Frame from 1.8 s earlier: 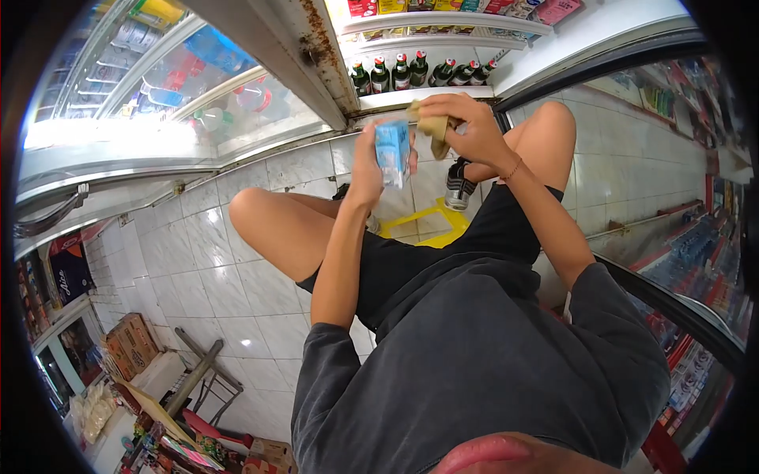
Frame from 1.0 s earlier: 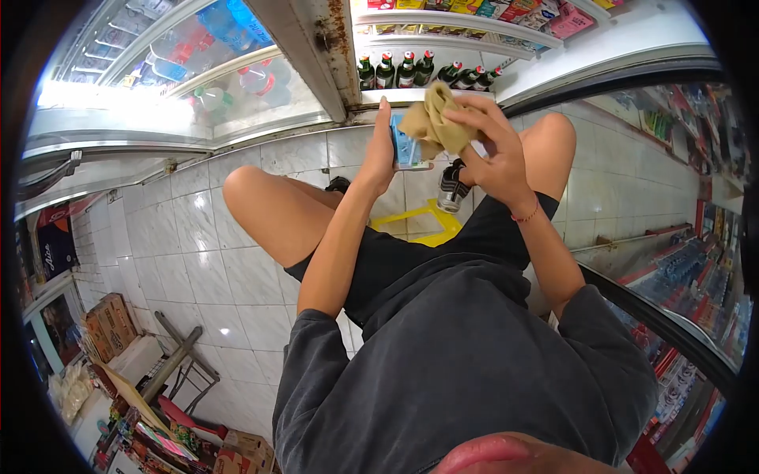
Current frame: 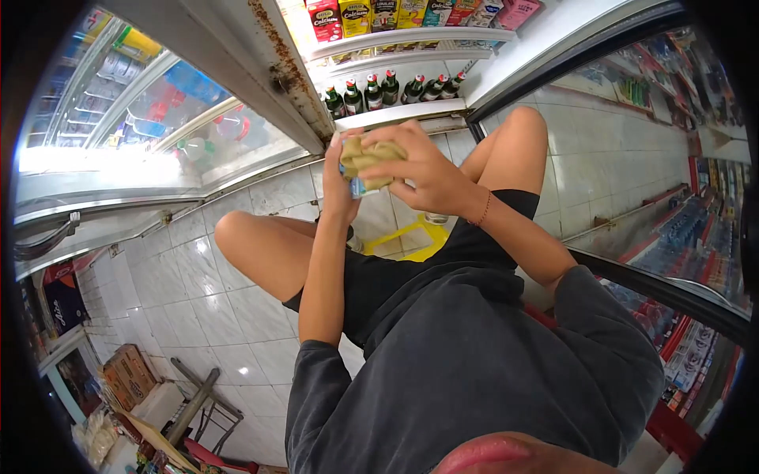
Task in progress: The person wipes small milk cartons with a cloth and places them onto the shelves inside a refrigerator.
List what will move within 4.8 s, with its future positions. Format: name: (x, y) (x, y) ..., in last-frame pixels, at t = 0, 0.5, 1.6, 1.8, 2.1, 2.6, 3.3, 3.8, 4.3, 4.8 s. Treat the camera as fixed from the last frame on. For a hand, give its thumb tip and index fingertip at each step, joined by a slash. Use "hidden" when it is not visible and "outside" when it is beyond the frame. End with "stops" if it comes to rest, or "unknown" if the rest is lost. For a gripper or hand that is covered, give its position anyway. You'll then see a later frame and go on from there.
tan cleaning cloth: (372, 162) (402, 129) (366, 147) (372, 177) (366, 148) (397, 145) (458, 149) (475, 93) (472, 82) (462, 78)
small blue milk carton: (356, 175) (351, 162) (351, 148) (351, 146) (346, 147) (374, 152) (410, 113) (465, 65) (461, 51) (459, 47)
left hand: (317, 137)/(353, 127) (331, 137)/(346, 139) (314, 135)/(354, 124) (308, 136)/(350, 125) (309, 137)/(353, 122) (342, 140)/(380, 130) (414, 105)/(410, 106) (457, 76)/(459, 44) (451, 60)/(450, 40) (450, 51)/(448, 41)
right hand: (390, 180)/(371, 179) (419, 145)/(400, 136) (381, 171)/(363, 153) (387, 184)/(370, 177) (387, 158)/(369, 149) (413, 155)/(401, 149) (445, 127)/(442, 122) (465, 78)/(472, 58) (461, 57)/(467, 48) (458, 55)/(468, 47)

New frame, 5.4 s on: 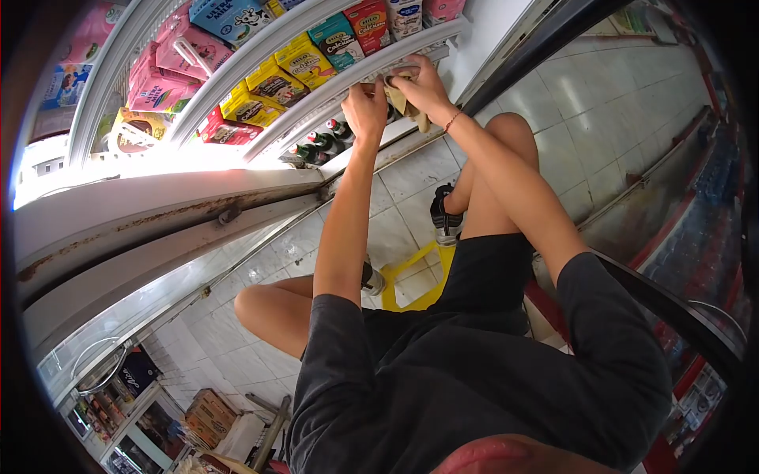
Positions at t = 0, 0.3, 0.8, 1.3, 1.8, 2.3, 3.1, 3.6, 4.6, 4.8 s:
tan cleaning cloth: (403, 101) (402, 98) (388, 99) (393, 109) (408, 166) (324, 250) (277, 278) (323, 292) (316, 285) (326, 266)
small yellow milk carton: hidden hidden (368, 86) (376, 85) (356, 158) (317, 268) (315, 269) (287, 261) (280, 263) (271, 259)
left hand: (380, 76)/(368, 83) (361, 75)/(360, 80) (350, 82)/(355, 82) (373, 96)/(367, 89) (364, 166)/(341, 158) (298, 275)/(303, 246) (257, 263)/(287, 216) (249, 261)/(274, 239) (248, 256)/(270, 237) (236, 267)/(250, 240)
right hand: (390, 78)/(403, 59) (386, 80)/(390, 67) (377, 93)/(381, 73) (381, 106)/(384, 69) (404, 131)/(394, 122) (307, 244)/(301, 229) (294, 277)/(264, 267) (347, 301)/(322, 291) (332, 287)/(305, 282) (335, 282)/(317, 246)

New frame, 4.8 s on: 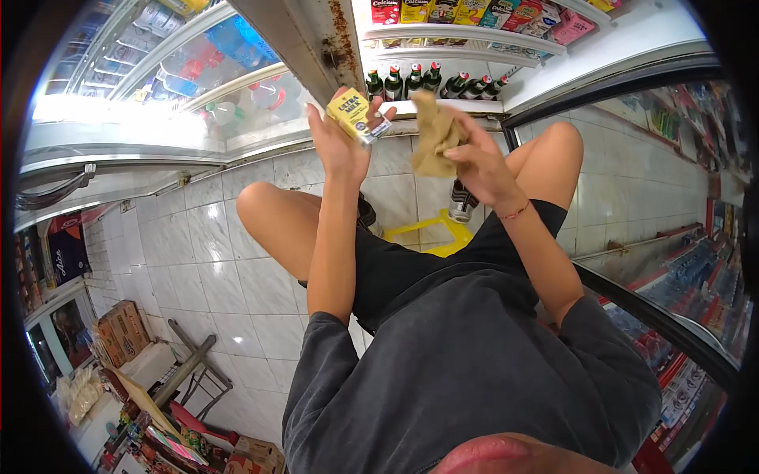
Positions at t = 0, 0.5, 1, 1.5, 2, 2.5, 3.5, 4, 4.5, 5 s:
tan cleaning cloth: (435, 136) (410, 161) (386, 138) (392, 152) (416, 149) (435, 141) (445, 140) (420, 168) (425, 181) (441, 146)
small yellow milk carton: (357, 117) (366, 128) (371, 125) (375, 123) (385, 124) (392, 129) (410, 143) (396, 140) (407, 144) (425, 160)
left hand: (312, 106)/(349, 89) (333, 103)/(362, 90) (346, 107)/(366, 96) (343, 105)/(381, 107) (358, 103)/(386, 102) (394, 131)/(397, 86) (397, 139)/(400, 89) (361, 113)/(398, 111) (381, 113)/(416, 117) (399, 114)/(441, 127)
right hand: (443, 149)/(430, 118) (427, 171)/(402, 148) (401, 167)/(388, 148) (399, 176)/(379, 163) (420, 162)/(403, 142) (440, 157)/(422, 125) (435, 152)/(429, 121) (423, 183)/(408, 159) (425, 185)/(405, 170) (434, 161)/(417, 145)

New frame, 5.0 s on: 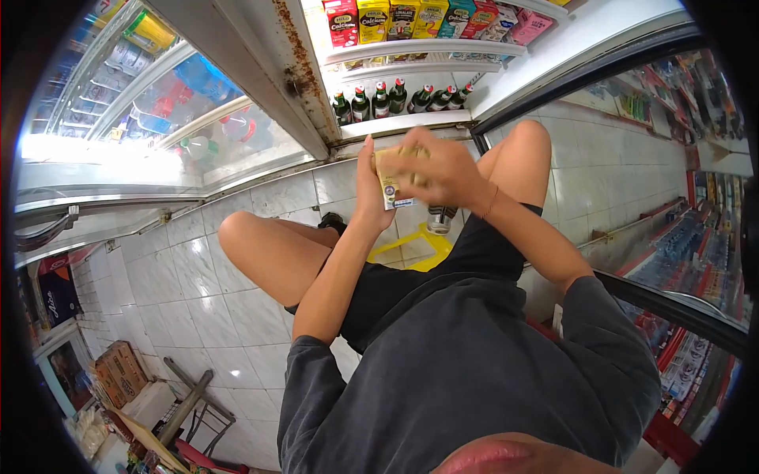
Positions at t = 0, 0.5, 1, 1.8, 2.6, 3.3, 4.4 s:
tan cleaning cloth: (407, 164) (427, 156) (441, 189) (446, 143) (447, 140) (457, 105) (447, 64)
small yellow milk carton: (394, 179) (398, 168) (410, 158) (398, 156) (394, 168) (453, 88) hidden
left hand: (363, 137)/(406, 144) (390, 141)/(409, 150) (391, 131)/(423, 141) (373, 123)/(410, 125) (373, 133)/(408, 143) (450, 85)/(439, 76) (428, 62)/(419, 64)
right hand: (401, 179)/(383, 165) (423, 178)/(406, 160) (442, 205)/(421, 192) (449, 157)/(432, 130) (442, 142)/(440, 129) (441, 103)/(457, 95) (435, 56)/(453, 56)

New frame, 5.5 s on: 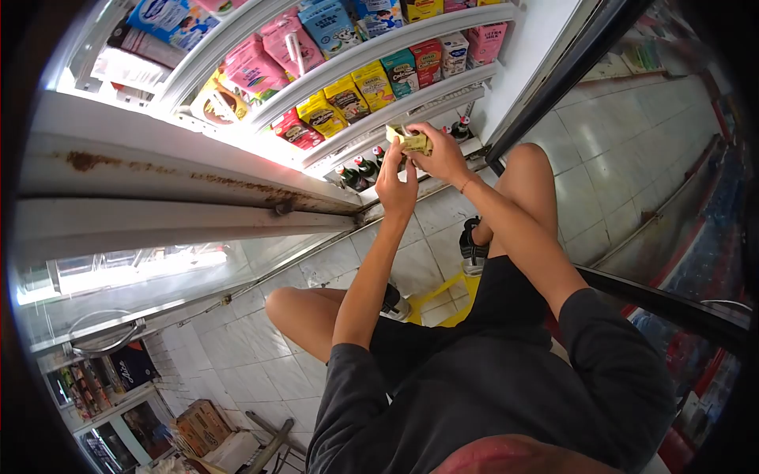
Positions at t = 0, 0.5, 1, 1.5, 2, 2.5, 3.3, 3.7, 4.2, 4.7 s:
tan cleaning cloth: (416, 145) (430, 234) (403, 245) (394, 235) (393, 293) (391, 302) (363, 259) (394, 291) (358, 265) (363, 281)
small yellow milk carton: (396, 135) (386, 247) (383, 270) (364, 278) (349, 262) (348, 261) (359, 258) (332, 259) (351, 257) (346, 256)
left hand: (407, 160)/(399, 141) (417, 267)/(391, 229) (417, 286)/(379, 257) (323, 280)/(373, 253) (313, 255)/(346, 241) (312, 261)/(346, 242) (323, 250)/(352, 232) (296, 264)/(325, 236) (327, 251)/(351, 230) (318, 254)/(348, 237)
right hand: (409, 151)/(411, 124) (407, 243)/(401, 218) (400, 253)/(386, 239) (387, 237)/(375, 222) (400, 299)/(375, 287) (405, 316)/(374, 305) (370, 272)/(345, 257) (398, 300)/(377, 271) (364, 284)/(349, 278) (377, 293)/(356, 279)

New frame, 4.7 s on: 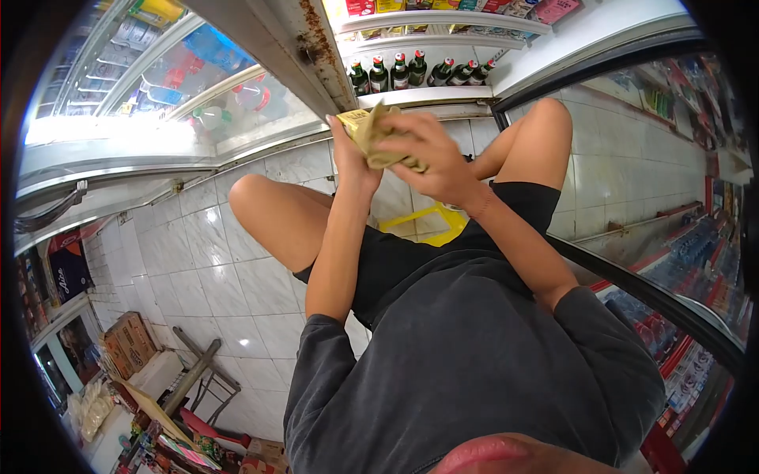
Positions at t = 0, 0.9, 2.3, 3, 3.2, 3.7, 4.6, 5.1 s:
tan cleaning cloth: (391, 142) (422, 110) (423, 131) (441, 131) (438, 141) (442, 132) (395, 142) (390, 138)
small yellow milk carton: (357, 128) (393, 133) (393, 152) (397, 149) (402, 153) (413, 152) (364, 136) (371, 140)
left hand: (328, 116)/(366, 108) (367, 121)/(385, 100) (384, 153)/(373, 104) (385, 151)/(377, 105) (392, 153)/(384, 107) (399, 146)/(399, 108) (323, 113)/(366, 107) (340, 115)/(380, 114)
right hand: (398, 164)/(387, 134) (417, 111)/(409, 85) (413, 141)/(409, 119) (431, 134)/(430, 107) (425, 146)/(424, 124) (434, 133)/(430, 109) (391, 152)/(389, 130) (387, 148)/(381, 126)

